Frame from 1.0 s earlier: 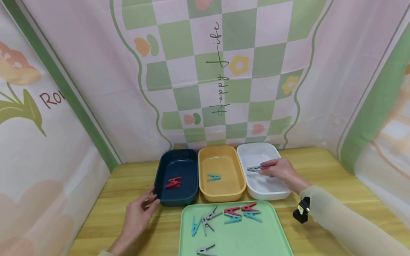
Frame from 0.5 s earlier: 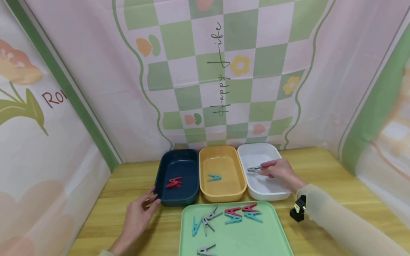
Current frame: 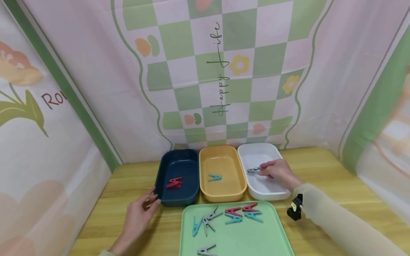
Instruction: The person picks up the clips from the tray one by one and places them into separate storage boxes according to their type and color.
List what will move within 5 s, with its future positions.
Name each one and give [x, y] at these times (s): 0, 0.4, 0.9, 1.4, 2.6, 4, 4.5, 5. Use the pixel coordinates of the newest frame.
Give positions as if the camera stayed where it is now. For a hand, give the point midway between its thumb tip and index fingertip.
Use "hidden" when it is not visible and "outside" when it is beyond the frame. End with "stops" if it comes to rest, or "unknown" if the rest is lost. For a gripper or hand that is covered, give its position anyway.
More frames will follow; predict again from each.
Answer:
right hand: [268, 169] [268, 169] [265, 165] [264, 176] [264, 202] [247, 222] [242, 228] [236, 235]

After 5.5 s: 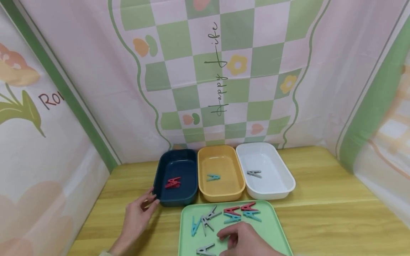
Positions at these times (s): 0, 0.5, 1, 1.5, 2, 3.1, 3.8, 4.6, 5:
gray clothespin: [205, 250] [205, 250] [205, 250] [206, 250] [213, 248] [218, 245] [220, 234] [225, 222] [229, 213]
right hand: [227, 245] [220, 249] [219, 251] [221, 250] [228, 245] [231, 244] [235, 230] [239, 219] [245, 212]

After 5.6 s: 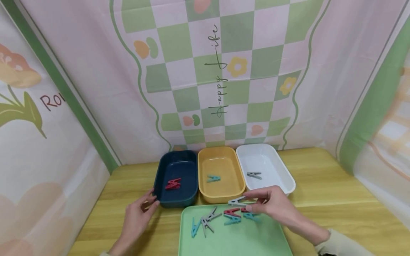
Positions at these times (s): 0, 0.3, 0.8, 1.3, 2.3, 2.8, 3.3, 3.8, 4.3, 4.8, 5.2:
gray clothespin: [238, 203] [241, 198] [246, 189] [252, 181] [257, 172] [256, 171] [256, 173] [257, 175] [257, 176] [257, 180] [257, 182]
right hand: [254, 202] [257, 198] [262, 188] [268, 180] [272, 170] [269, 169] [269, 173] [269, 173] [269, 175] [269, 177] [269, 172]

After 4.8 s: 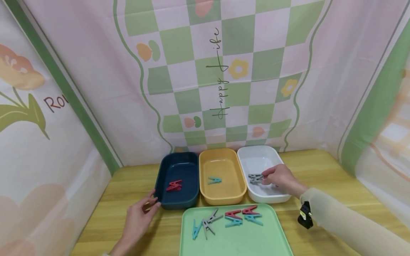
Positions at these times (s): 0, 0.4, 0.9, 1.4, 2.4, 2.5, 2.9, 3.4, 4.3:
right hand: [270, 179] [270, 174] [269, 171] [269, 176] [265, 204] [264, 207] [263, 214] stops

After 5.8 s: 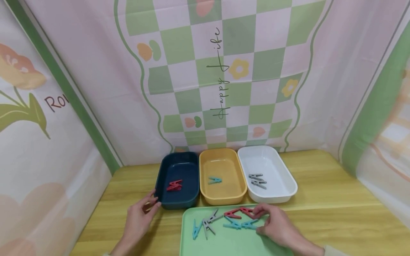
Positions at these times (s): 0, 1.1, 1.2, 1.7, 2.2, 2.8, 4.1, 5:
turquoise clothespin: [249, 225] [246, 232] [246, 231] [246, 232] [247, 233] [247, 233] [244, 218] [242, 202]
right hand: [263, 222] [260, 229] [259, 229] [260, 231] [260, 231] [260, 233] [259, 216] [257, 202]

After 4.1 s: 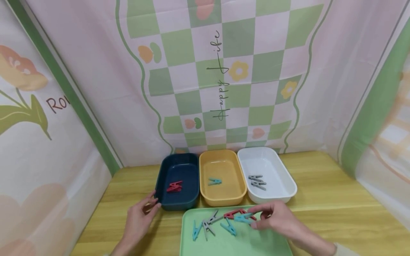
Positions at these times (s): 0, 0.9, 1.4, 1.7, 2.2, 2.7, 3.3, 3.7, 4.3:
turquoise clothespin: [243, 218] [241, 202] [240, 191] [238, 186] [232, 182] [226, 177] [221, 174] [217, 174] [215, 177]
right hand: [259, 217] [257, 202] [255, 191] [252, 186] [245, 180] [240, 176] [234, 174] [230, 173] [227, 175]

